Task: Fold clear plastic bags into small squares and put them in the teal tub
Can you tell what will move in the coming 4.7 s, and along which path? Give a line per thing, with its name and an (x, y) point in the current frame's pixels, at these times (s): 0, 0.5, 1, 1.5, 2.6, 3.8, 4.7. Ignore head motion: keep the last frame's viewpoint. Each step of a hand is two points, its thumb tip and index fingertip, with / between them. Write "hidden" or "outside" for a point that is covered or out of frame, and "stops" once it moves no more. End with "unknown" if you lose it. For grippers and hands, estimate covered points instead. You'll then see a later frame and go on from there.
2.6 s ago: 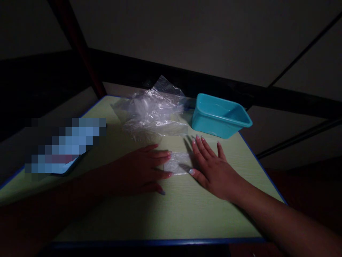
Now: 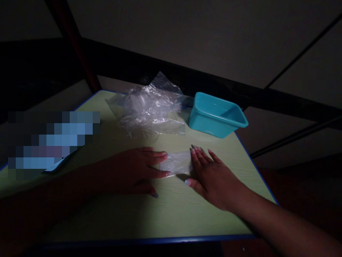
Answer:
folded clear plastic bag: (177, 163) (176, 164) (176, 164) (177, 164) (175, 154) (173, 159) (172, 159)
left hand: (155, 196)/(169, 176) (156, 198)/(170, 177) (157, 192)/(160, 176) (156, 185)/(163, 177) (153, 131)/(159, 140) (159, 181)/(168, 172) (158, 188)/(170, 175)
right hand: (183, 180)/(190, 152) (182, 183)/(178, 152) (182, 180)/(181, 151) (182, 180)/(181, 150) (187, 158)/(182, 149) (190, 165)/(187, 169) (189, 166)/(183, 165)

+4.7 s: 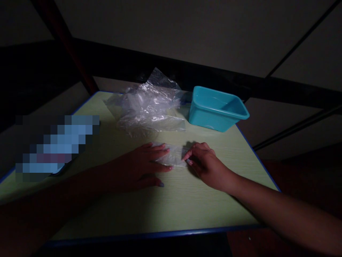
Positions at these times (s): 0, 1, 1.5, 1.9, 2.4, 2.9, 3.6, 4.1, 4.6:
left hand: (160, 184)/(172, 171) (161, 188)/(173, 168) (160, 185)/(172, 168) (159, 169)/(165, 158) (160, 171)/(168, 165) (159, 173)/(167, 164) (162, 180)/(170, 164) (162, 184)/(169, 165) (163, 184)/(170, 162)
right hand: (190, 162)/(184, 161) (185, 163)/(176, 163) (185, 160)/(177, 155) (185, 160)/(178, 154) (186, 156)/(180, 150) (188, 154)/(182, 148) (189, 154)/(182, 153) (191, 150)/(187, 146) (187, 171)/(182, 171)

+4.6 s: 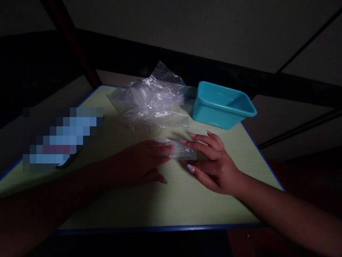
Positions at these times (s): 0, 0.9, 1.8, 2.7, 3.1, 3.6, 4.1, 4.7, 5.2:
left hand: (165, 180)/(173, 158) (163, 156)/(166, 154) (173, 156)/(174, 150) (169, 151)/(173, 151) (169, 150)/(173, 152) (169, 151)/(173, 152) (169, 150)/(174, 151) (169, 153)/(174, 148) (168, 154)/(173, 150)
right hand: (191, 168)/(186, 167) (185, 168)/(182, 158) (187, 166)/(184, 157) (190, 162)/(188, 154) (193, 159)/(188, 152) (183, 150)/(177, 146) (181, 150)/(179, 149) (184, 148)/(183, 150) (186, 148)/(187, 150)

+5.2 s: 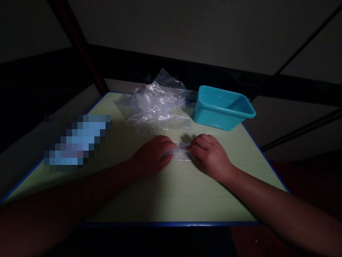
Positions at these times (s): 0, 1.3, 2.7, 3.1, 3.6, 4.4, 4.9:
folded clear plastic bag: (181, 151) (180, 150) (178, 151) (177, 152) (174, 152) (170, 154) (169, 154)
left hand: (171, 155)/(176, 151) (169, 152)/(171, 154) (166, 157)/(171, 145) (166, 159)/(169, 145) (163, 148)/(159, 143) (160, 145)/(155, 146) (159, 145)/(159, 142)
right hand: (188, 149)/(189, 151) (195, 161)/(190, 159) (188, 174)/(181, 146) (181, 171)/(175, 146) (179, 173)/(173, 145) (174, 176)/(166, 147) (172, 176)/(166, 148)

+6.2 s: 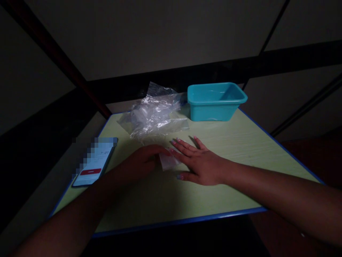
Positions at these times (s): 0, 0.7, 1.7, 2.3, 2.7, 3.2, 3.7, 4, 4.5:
folded clear plastic bag: (173, 158) (175, 161) (178, 158) (179, 161) (181, 165) (178, 158) (176, 158) stops
left hand: (157, 162)/(172, 157) (167, 168)/(175, 169) (175, 167)/(177, 170) (172, 165)/(178, 159) (173, 172)/(175, 157) (172, 165)/(173, 148) (168, 158)/(171, 145) (167, 157)/(170, 147) (167, 158)/(171, 153)
right hand: (177, 179)/(170, 151) (179, 182)/(168, 155) (178, 169)/(181, 171) (180, 172)/(186, 172) (187, 175)/(191, 177) (184, 157)/(179, 150) (182, 161)/(177, 144) (183, 159)/(180, 150) (182, 160)/(179, 159)

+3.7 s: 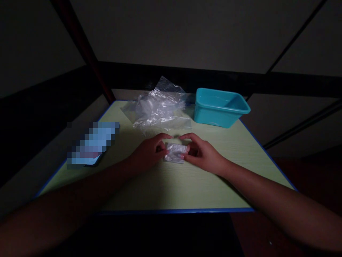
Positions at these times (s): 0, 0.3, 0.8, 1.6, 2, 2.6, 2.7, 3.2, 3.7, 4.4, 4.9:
left hand: (168, 152)/(173, 140) (167, 151)/(171, 142) (167, 152)/(171, 148) (164, 150)/(169, 149) (162, 151)/(166, 150) (169, 156)/(176, 148) (170, 159)/(176, 148) (170, 161)/(178, 151) (170, 161)/(180, 151) (171, 162)/(179, 151) (171, 154)/(174, 142)
right hand: (182, 157)/(180, 141) (183, 155)/(180, 146) (181, 156)/(179, 155) (180, 169)/(170, 159) (179, 176)/(170, 158) (182, 175)/(172, 162) (183, 173)/(175, 164) (186, 174)/(178, 166) (186, 173)/(185, 172) (186, 174)/(182, 170) (185, 185)/(176, 151)

